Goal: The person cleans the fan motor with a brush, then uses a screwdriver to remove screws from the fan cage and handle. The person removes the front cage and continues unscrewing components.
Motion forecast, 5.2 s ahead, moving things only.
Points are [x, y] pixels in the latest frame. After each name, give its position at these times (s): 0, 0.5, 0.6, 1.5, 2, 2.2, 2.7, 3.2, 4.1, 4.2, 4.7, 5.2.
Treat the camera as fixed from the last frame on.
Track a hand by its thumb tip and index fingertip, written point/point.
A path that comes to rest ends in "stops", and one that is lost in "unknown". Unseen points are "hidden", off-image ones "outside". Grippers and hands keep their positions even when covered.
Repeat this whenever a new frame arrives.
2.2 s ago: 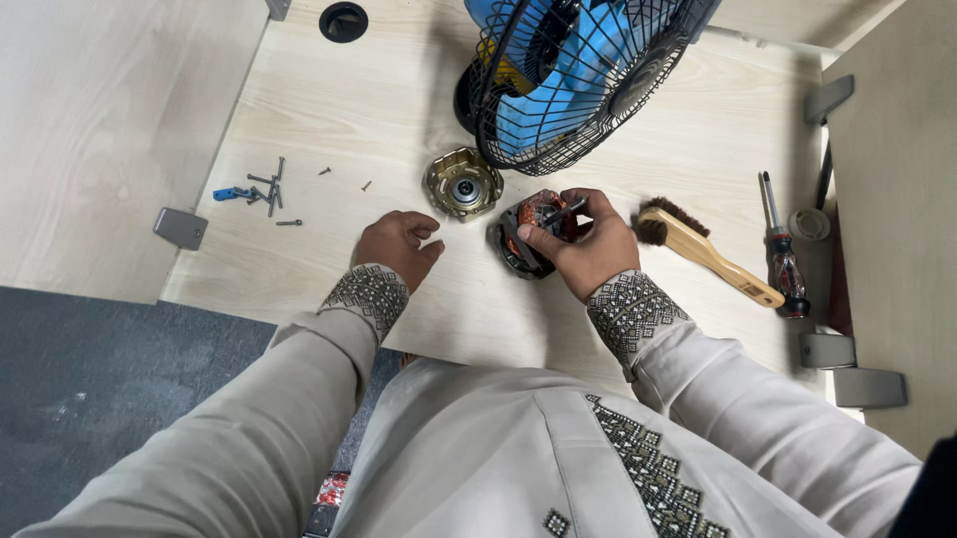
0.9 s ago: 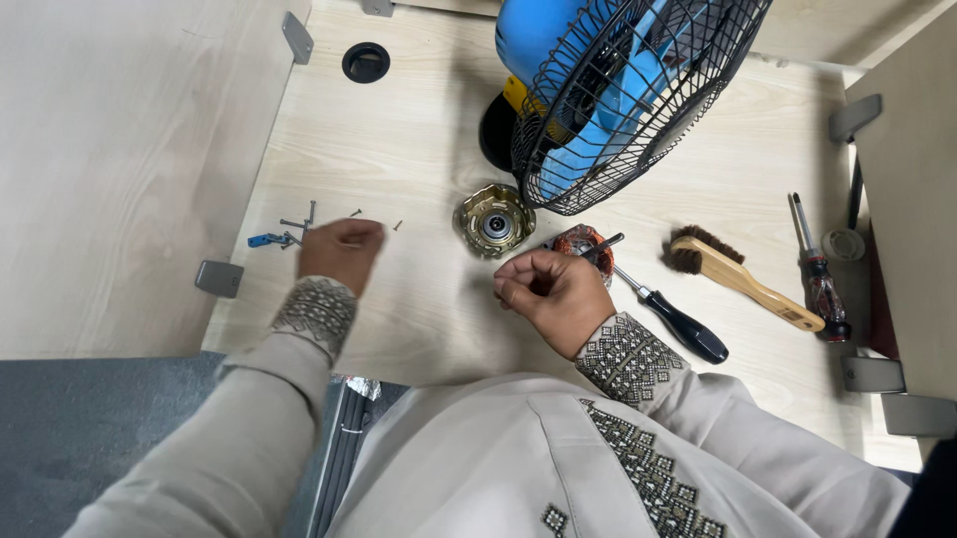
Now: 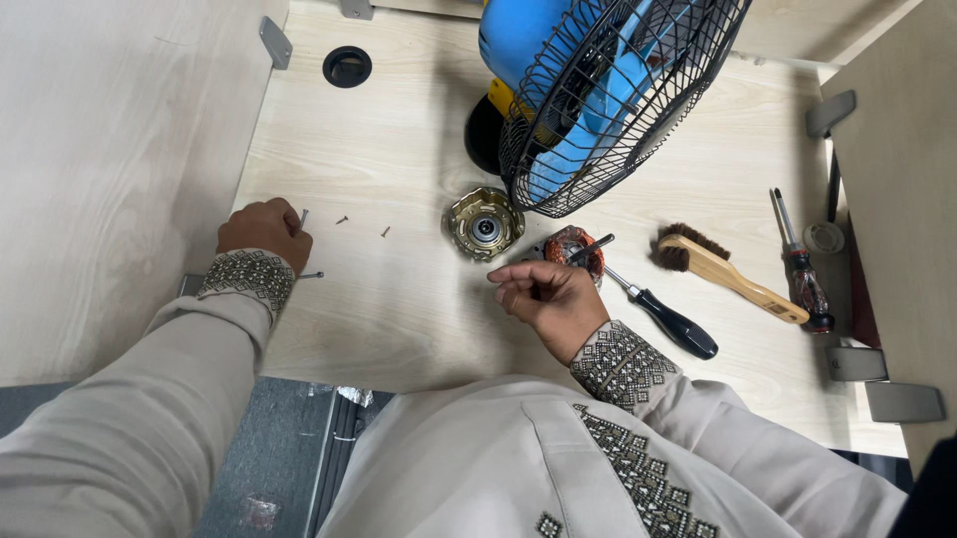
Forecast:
long metal screw: hidden [409, 226] [464, 244] [498, 274] [501, 263] [498, 262] [494, 257] [499, 259] [504, 254] [495, 259] [501, 255] [507, 261]
left hand: [301, 239]/[292, 236] [394, 226]/[401, 223] [449, 247]/[455, 240] [485, 277]/[488, 265] [487, 268]/[490, 257] [484, 263]/[487, 251] [482, 261]/[483, 249] [485, 265]/[489, 253] [486, 255]/[497, 260] [484, 254]/[494, 258] [485, 256]/[492, 259] [492, 262]/[499, 264]
right hand: [506, 299]/[493, 283] [498, 275]/[497, 266] [499, 267]/[498, 258] [512, 252]/[509, 267] [511, 253]/[509, 274] [505, 261]/[508, 251] [502, 257]/[503, 259] [510, 261]/[513, 280] [516, 245]/[520, 281] [512, 258]/[516, 241] [514, 252]/[523, 285] [515, 249]/[529, 288]

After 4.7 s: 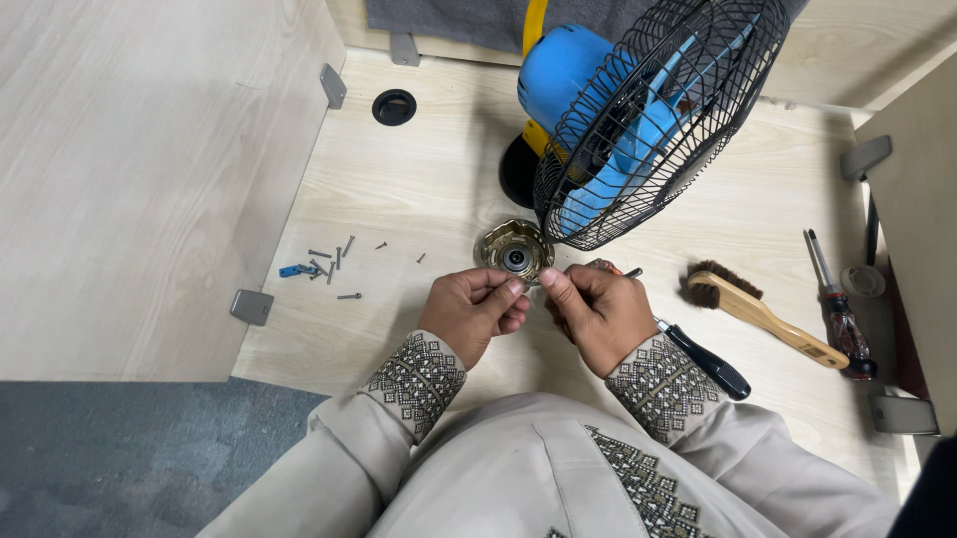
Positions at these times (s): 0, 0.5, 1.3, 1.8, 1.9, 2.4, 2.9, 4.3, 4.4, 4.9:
long metal screw: [532, 284] [537, 290] [543, 290] [567, 299] [565, 297] [574, 300] [579, 305] [355, 294] stops
left hand: [517, 285]/[523, 288] [523, 290]/[529, 293] [536, 292]/[543, 292] [548, 296]/[553, 298] [553, 299]/[556, 301] [563, 300]/[568, 300] [557, 298]/[564, 300] [358, 304]/[353, 296] [358, 302]/[353, 294] [358, 307]/[354, 302]
right hand: [545, 282]/[552, 314] [546, 279]/[558, 318] [553, 294]/[559, 308] [564, 303]/[570, 292] [577, 290]/[579, 332] [587, 285]/[585, 312] [567, 307]/[582, 299] [565, 333]/[563, 325] stops

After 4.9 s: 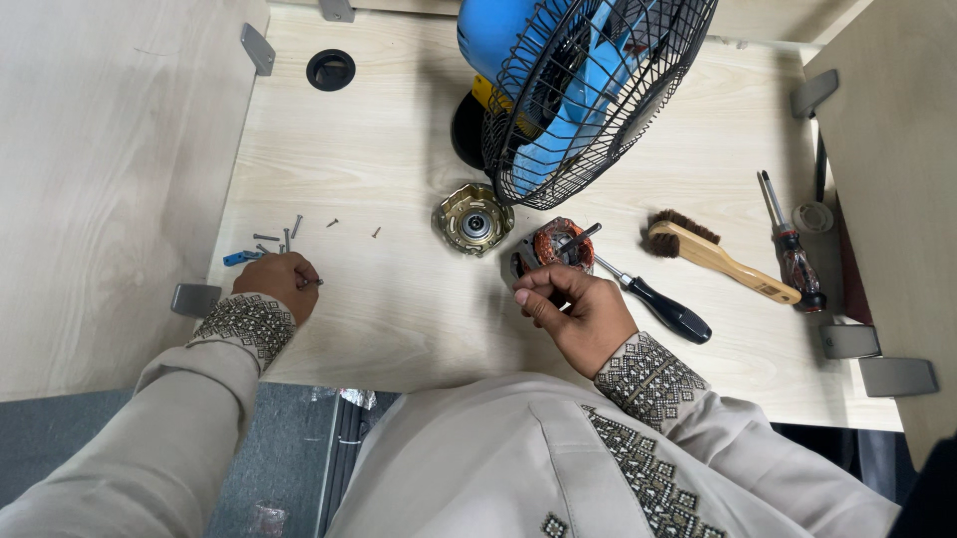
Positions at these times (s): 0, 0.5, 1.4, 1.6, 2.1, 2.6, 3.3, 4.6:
brass-colored motor end cover: [473, 220] [473, 220] [474, 218] [475, 220] [380, 227] [290, 236] stops
silver motor end cover: [520, 266] [520, 266] [520, 266] [520, 266] [520, 266] [520, 266] [520, 266] [560, 281]
copper-wound motor stator: [558, 248] [558, 248] [558, 248] [558, 248] [558, 248] [556, 255] [572, 264] [379, 283]
metal rotor with shaft: [565, 247] [565, 247] [565, 247] [565, 247] [565, 247] [566, 245] [588, 253] [379, 276]
left hand: [313, 290]/[309, 285] [322, 291]/[311, 281] [439, 218]/[430, 191] [452, 228]/[442, 207] [363, 252]/[349, 233] [264, 260]/[244, 245] [497, 294]/[481, 244] [379, 275]/[355, 266]
right hand: [520, 299]/[519, 291] [526, 300]/[523, 290] [542, 300]/[538, 295] [532, 298]/[530, 292] [538, 288]/[534, 286] [557, 264]/[619, 204] [554, 282]/[611, 200] [566, 311]/[602, 256]

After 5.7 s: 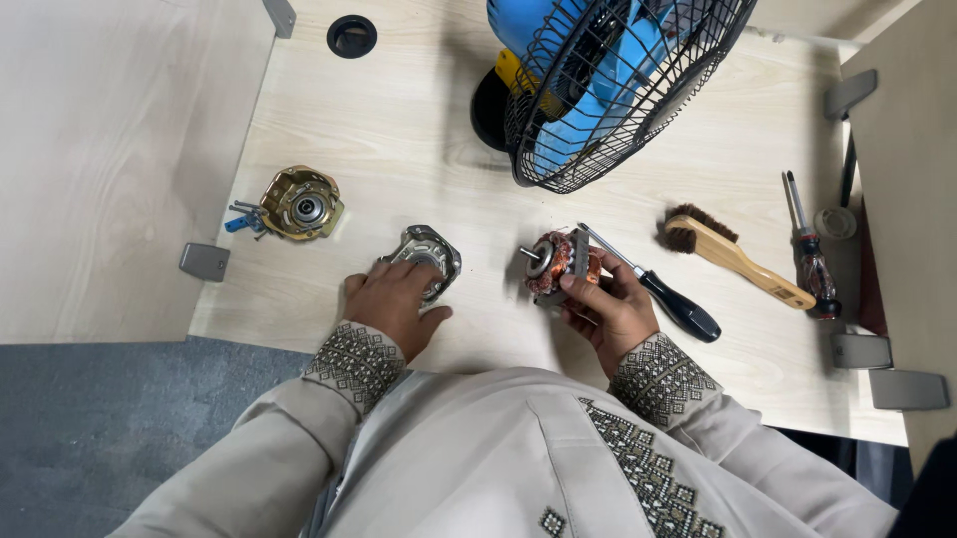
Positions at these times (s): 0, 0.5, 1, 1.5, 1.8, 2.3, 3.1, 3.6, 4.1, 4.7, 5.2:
silver motor end cover: [425, 262] [315, 235] [305, 195] [301, 195] [291, 193] stops
copper-wound motor stator: [565, 265] [564, 274] [564, 275] [566, 274] [546, 246] [467, 239] [467, 235] [455, 231] [495, 239] [413, 223] [409, 213]
metal rotor with shaft: [550, 260] [552, 272] [552, 274] [553, 271] [536, 251] [483, 240] [479, 231] [463, 229] [516, 249] [567, 241] [555, 245]
wooden brush with brown bristles: [730, 256] [730, 256] [730, 256] [730, 256] [730, 256] [730, 252] [584, 266] [688, 252] [697, 251] stops
left hand: [442, 315]/[438, 277] [332, 281]/[321, 272] [310, 235]/[300, 226] [320, 230]/[290, 182] [531, 255]/[505, 224] [452, 222]/[462, 232] [442, 202]/[479, 226] [412, 206]/[479, 221] [475, 210]/[497, 224] [422, 209]/[400, 208] [439, 239]/[389, 186]
right hand: [569, 282]/[585, 250] [560, 299]/[586, 256] [556, 300]/[586, 255] [560, 293]/[586, 257] [539, 277]/[569, 228] [727, 284]/[756, 256] [608, 299]/[605, 263] [692, 274]/[714, 248] [524, 252]/[527, 251] [614, 271]/[596, 281] [598, 276]/[585, 287]

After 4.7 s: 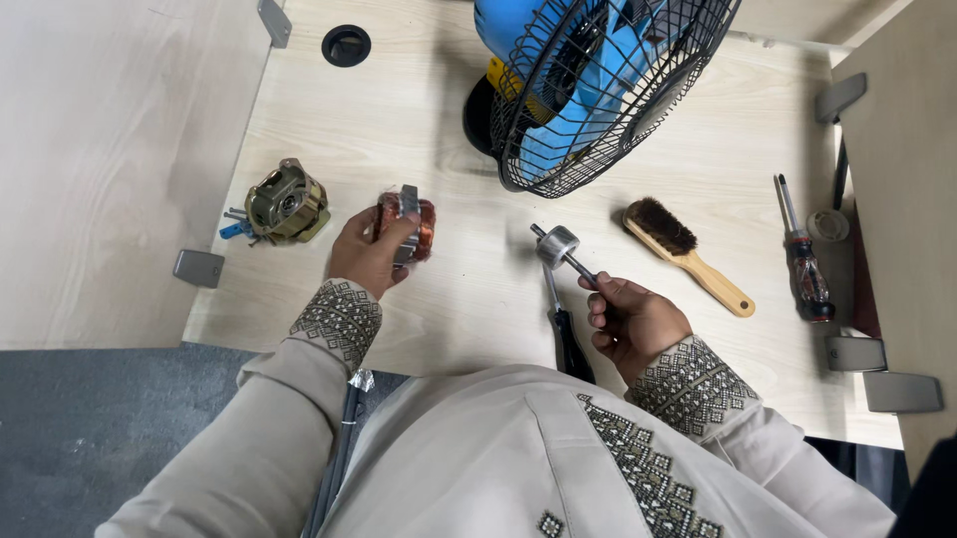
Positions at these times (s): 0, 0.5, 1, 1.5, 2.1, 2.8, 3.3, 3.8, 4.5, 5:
copper-wound motor stator: [405, 227] [402, 217] [390, 258] [534, 280] [533, 281] [534, 286] [502, 280] [430, 274] [444, 264] [443, 245]
metal rotor with shaft: [556, 247] [544, 250] [438, 217] [442, 248] [244, 218] [231, 246] [227, 253] stops
wooden brush with brown bristles: [686, 257] [686, 257] [686, 257] [686, 257] [686, 257] [686, 257] [686, 257] [686, 257] [717, 230] [563, 291]
black-handled screwdriver: [564, 332] [564, 332] [564, 332] [564, 332] [564, 332] [564, 332] [577, 301] [586, 277] [662, 266] [662, 266]
left hand: [414, 213]/[393, 212] [431, 243]/[382, 191] [414, 268]/[363, 235] [457, 272]/[439, 205] [280, 210]/[237, 208] [260, 269]/[210, 238] [465, 274]/[453, 243] [417, 239]/[439, 255] [418, 223]/[451, 245] [419, 197]/[453, 227]
right hand: [604, 277]/[586, 287] [588, 282]/[575, 292] [483, 268]/[498, 222] [533, 280]/[533, 256] [529, 287]/[533, 260] [530, 289]/[534, 264] [501, 306]/[512, 238] [586, 309]/[565, 284] [742, 268]/[749, 253] [592, 336]/[589, 295]

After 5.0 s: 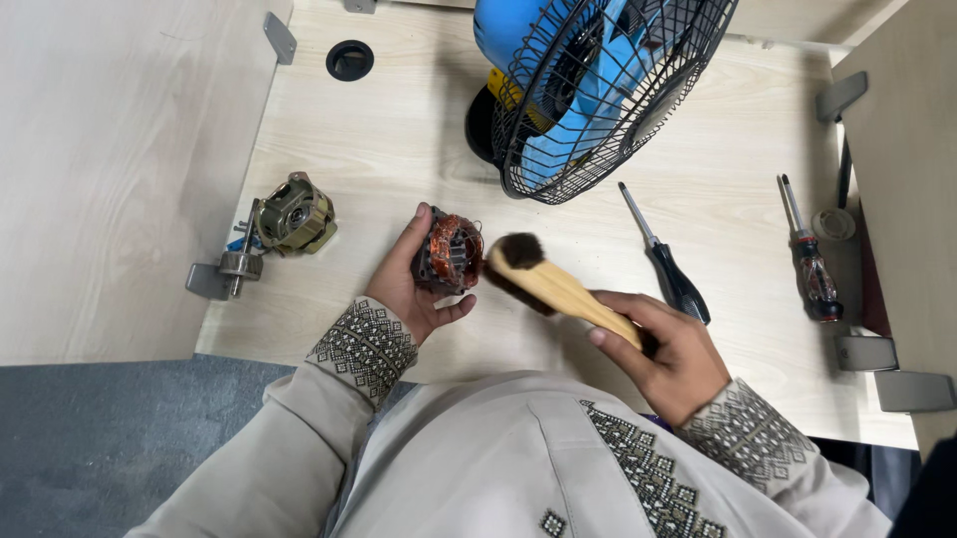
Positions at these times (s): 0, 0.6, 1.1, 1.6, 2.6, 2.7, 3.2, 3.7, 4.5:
copper-wound motor stator: [449, 253] [444, 256] [446, 272] [460, 254] [480, 246] [476, 240] [479, 233] [482, 240] [488, 246]
wooden brush with brown bristles: [568, 296] [529, 288] [518, 289] [535, 289] [540, 284] [535, 280] [540, 280] [525, 284] [547, 293]
left hand: [424, 206]/[458, 234] [446, 206]/[457, 232] [461, 234]/[465, 252] [468, 213]/[474, 233] [498, 230]/[479, 205] [498, 222]/[475, 200] [497, 212]/[475, 185] [506, 228]/[468, 180] [506, 239]/[468, 179]
right hand: [599, 340]/[594, 299] [556, 314]/[541, 277] [551, 301]/[557, 291] [551, 310]/[572, 307] [569, 302]/[579, 307] [559, 310]/[575, 293] [554, 297]/[566, 292] [546, 304]/[549, 297] [560, 285]/[544, 320]

